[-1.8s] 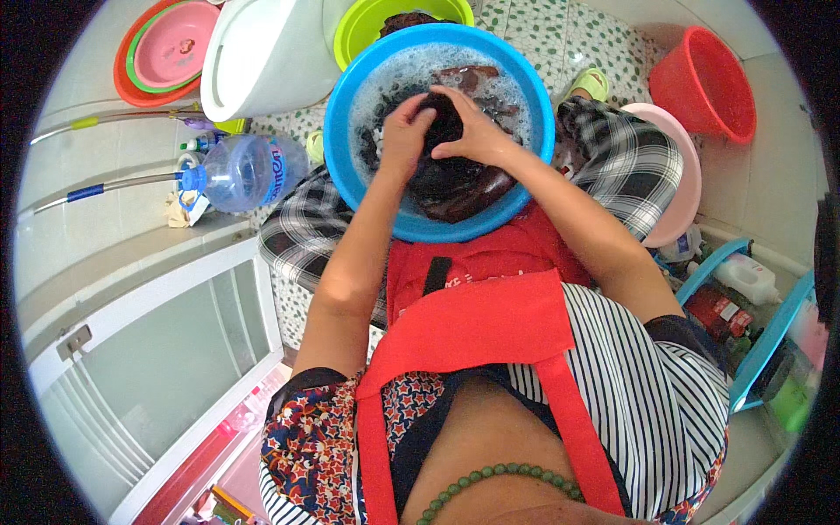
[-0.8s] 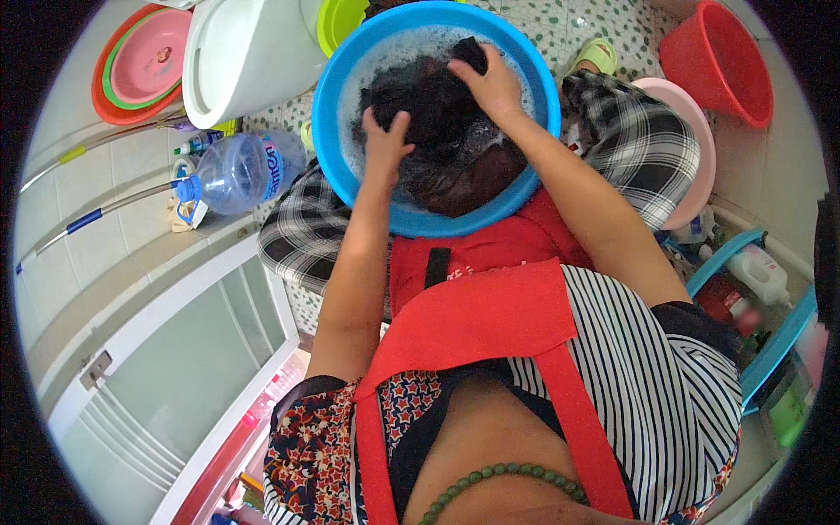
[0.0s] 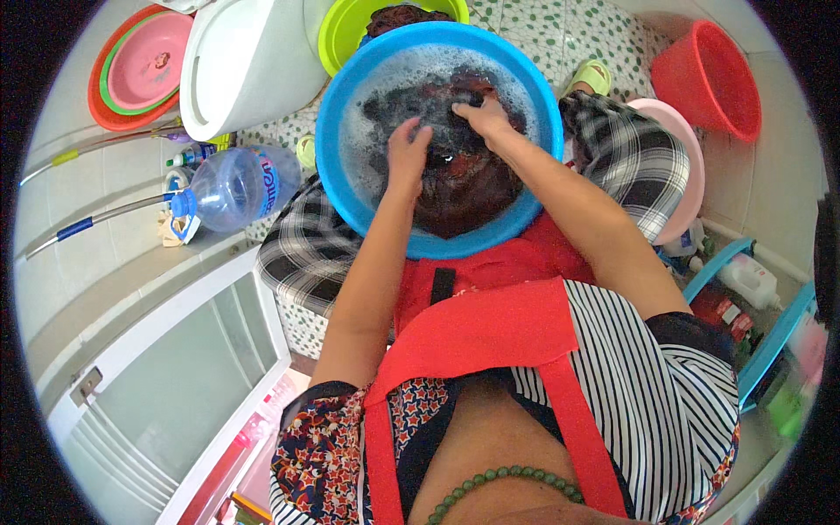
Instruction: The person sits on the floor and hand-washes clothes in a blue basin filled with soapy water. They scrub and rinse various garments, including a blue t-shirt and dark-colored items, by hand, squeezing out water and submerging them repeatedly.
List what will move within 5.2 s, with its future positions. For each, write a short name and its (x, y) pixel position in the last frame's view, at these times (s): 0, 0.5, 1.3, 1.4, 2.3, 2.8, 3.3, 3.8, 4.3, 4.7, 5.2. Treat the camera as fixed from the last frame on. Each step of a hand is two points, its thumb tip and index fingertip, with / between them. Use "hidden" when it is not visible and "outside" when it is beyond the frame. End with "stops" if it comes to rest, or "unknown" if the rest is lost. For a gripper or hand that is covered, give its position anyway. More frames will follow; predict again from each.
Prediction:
black shorts with white drawstring: (440, 129) (421, 151) (439, 131) (423, 145) (434, 126) (440, 141) (419, 133) (434, 121) (454, 162) (456, 145) (445, 160)
left hand: (429, 128)/(414, 120) (391, 137)/(414, 115) (405, 146)/(417, 145) (381, 143)/(403, 140) (431, 149)/(407, 125) (413, 115)/(433, 114) (405, 127)/(425, 118) (433, 147)/(409, 122) (440, 132)/(434, 128) (462, 194)/(455, 163) (434, 163)/(426, 148)
right hand: (454, 109)/(465, 110) (378, 177)/(387, 161) (449, 141)/(440, 112) (428, 164)/(413, 137) (454, 138)/(447, 108) (449, 130)/(452, 113) (397, 166)/(411, 153) (451, 140)/(448, 113) (459, 136)/(460, 133) (459, 120)/(473, 115) (454, 188)/(443, 144)

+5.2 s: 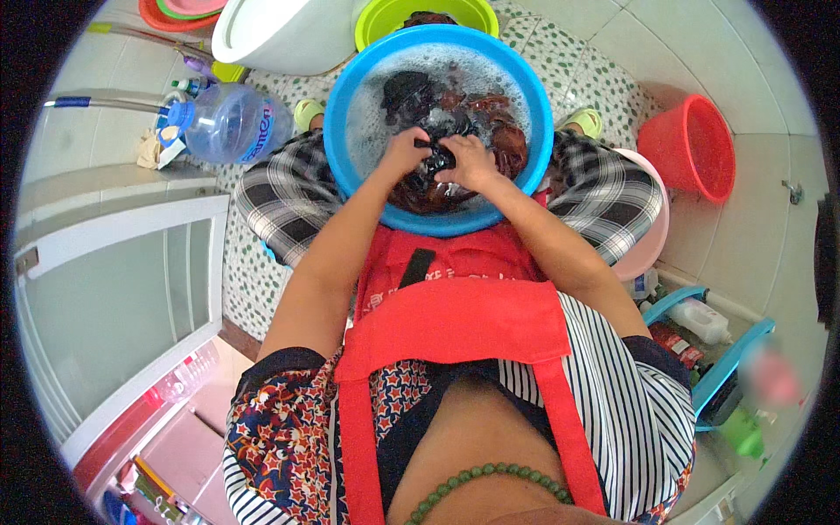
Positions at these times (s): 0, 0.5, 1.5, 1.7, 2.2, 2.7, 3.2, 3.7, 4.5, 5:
black shorts with white drawstring: (438, 155) (425, 129) (450, 80) (475, 48) (456, 96) (420, 89) (435, 113) (389, 91) (483, 2) (481, 87)
left hand: (427, 154)/(424, 140) (426, 117)/(412, 100) (386, 105)/(382, 64) (341, 66)/(347, 25) (359, 90)/(357, 64) (409, 135)/(422, 102) (418, 138)/(414, 131) (454, 130)/(441, 98) (350, 51)/(361, 36) (468, 72)/(472, 53)
right hand: (439, 181)/(441, 140) (447, 138)/(446, 112) (517, 14)/outside unknown

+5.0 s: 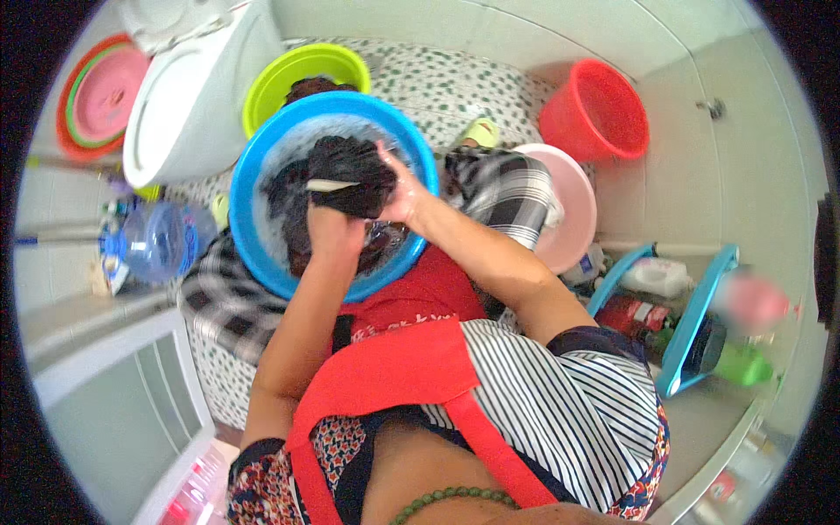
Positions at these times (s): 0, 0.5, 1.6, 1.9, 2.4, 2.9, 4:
black shorts with white drawstring: (349, 177) (340, 172) (358, 208) (362, 211) (360, 167) (325, 87) (310, 96)
metal tap handle: (711, 108) (711, 108) (711, 108) (711, 108) (711, 108) (711, 108) (699, 73)
left hand: (331, 172)/(335, 156) (305, 195)/(306, 166) (334, 169)/(329, 165) (334, 175)/(329, 172) (304, 132)/(314, 129) (269, 86)/(263, 89) (470, 61)/(481, 79)
right hand: (380, 141)/(344, 155) (363, 133)/(363, 119) (354, 152)/(335, 160) (352, 158)/(332, 166) (354, 117)/(338, 127) (341, 57)/(350, 54) (697, 88)/(701, 80)

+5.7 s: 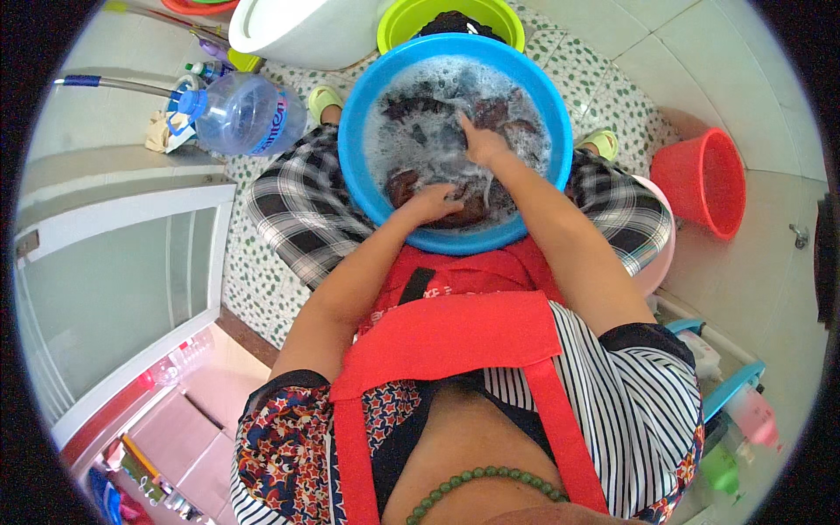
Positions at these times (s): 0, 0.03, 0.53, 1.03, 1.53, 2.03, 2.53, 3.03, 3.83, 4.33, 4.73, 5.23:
black garment with white lettering: (427, 118) (427, 118) (457, 123) (446, 107) (484, 103) (521, 102) (521, 102) (521, 102) (516, 58) (482, 65) (468, 102) (474, 143)
brown garment: (440, 203) (444, 203) (446, 195) (455, 189) (442, 166) (460, 162) (469, 156) (464, 150) (449, 172) stops
left hand: (459, 206)/(455, 190) (460, 207)/(456, 192) (457, 194)/(453, 183) (447, 168)/(451, 164) (441, 117)/(441, 114) (446, 203)/(456, 152) (447, 173)/(448, 168) (439, 193)/(441, 163) (490, 60)/(468, 12) (437, 60)/(429, 52) (450, 127)/(449, 101) (461, 136)/(456, 122)
right hand: (458, 157)/(461, 118) (461, 161)/(465, 124) (488, 68)/(487, 64) outside (488, 113)/(493, 84) (478, 194)/(470, 162) (489, 146)/(508, 133) (499, 156)/(510, 138) outside (548, 1)/outside (484, 114)/(492, 100) (486, 141)/(483, 126)

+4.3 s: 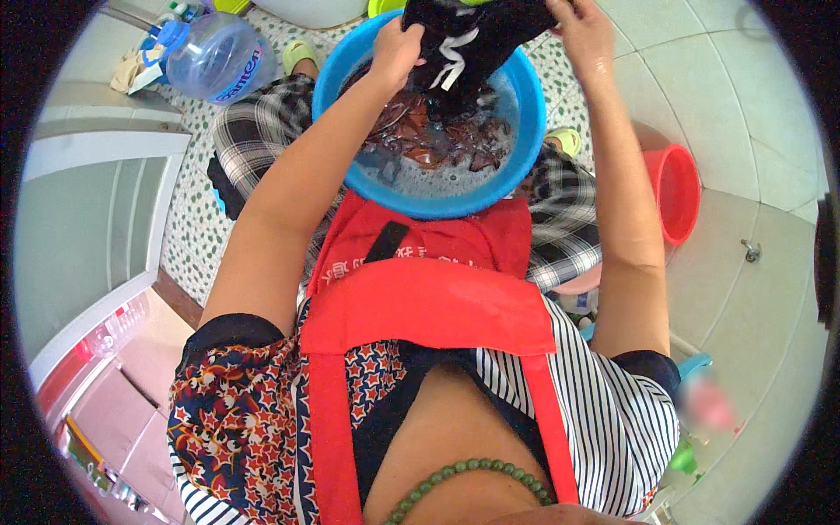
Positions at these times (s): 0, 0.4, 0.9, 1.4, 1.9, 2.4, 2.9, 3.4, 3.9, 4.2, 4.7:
black garment with white lettering: (466, 42) (439, 75) (435, 117) (452, 87) (429, 107) (446, 107) (441, 108) (440, 96) (441, 101) (437, 95) (452, 105)
left hand: (430, 28)/(422, 20) (420, 95)/(424, 70) (425, 107)/(422, 93) (439, 81)/(438, 75) (414, 73)/(449, 88) (420, 88)/(425, 89) (430, 127)/(410, 122) (412, 78)/(438, 104) (423, 82)/(443, 87) (434, 124)/(404, 114) (436, 124)/(427, 117)
right hand: outside (457, 87)/(467, 76) (450, 114)/(449, 101) (491, 84)/(497, 74) (392, 146)/(395, 120) (495, 92)/(511, 89) (469, 127)/(466, 108) (439, 105)/(454, 82) (469, 93)/(484, 90) (473, 109)/(486, 91) (465, 117)/(472, 106)

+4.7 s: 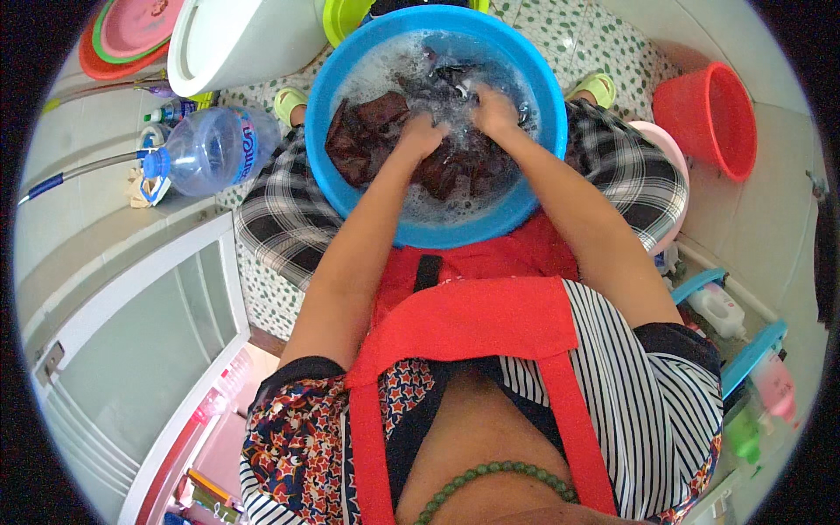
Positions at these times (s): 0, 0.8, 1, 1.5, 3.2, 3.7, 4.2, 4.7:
black garment with white lettering: (453, 94) (434, 107) (453, 114) (433, 150) (413, 153) (457, 118) (470, 139) (453, 126)
left hand: (440, 125)/(432, 119) (428, 142)/(425, 130) (479, 183)/(466, 149) (381, 102)/(423, 98) (393, 104)/(426, 99) (428, 106)/(400, 92) (442, 145)/(427, 113) (438, 128)/(428, 83)
right hand: (466, 107)/(468, 92) (453, 134)/(459, 107) (445, 138)/(447, 99) (400, 212)/(386, 204) (405, 201)/(386, 180) (467, 100)/(475, 81) (470, 123)/(464, 93) (458, 135)/(426, 108)

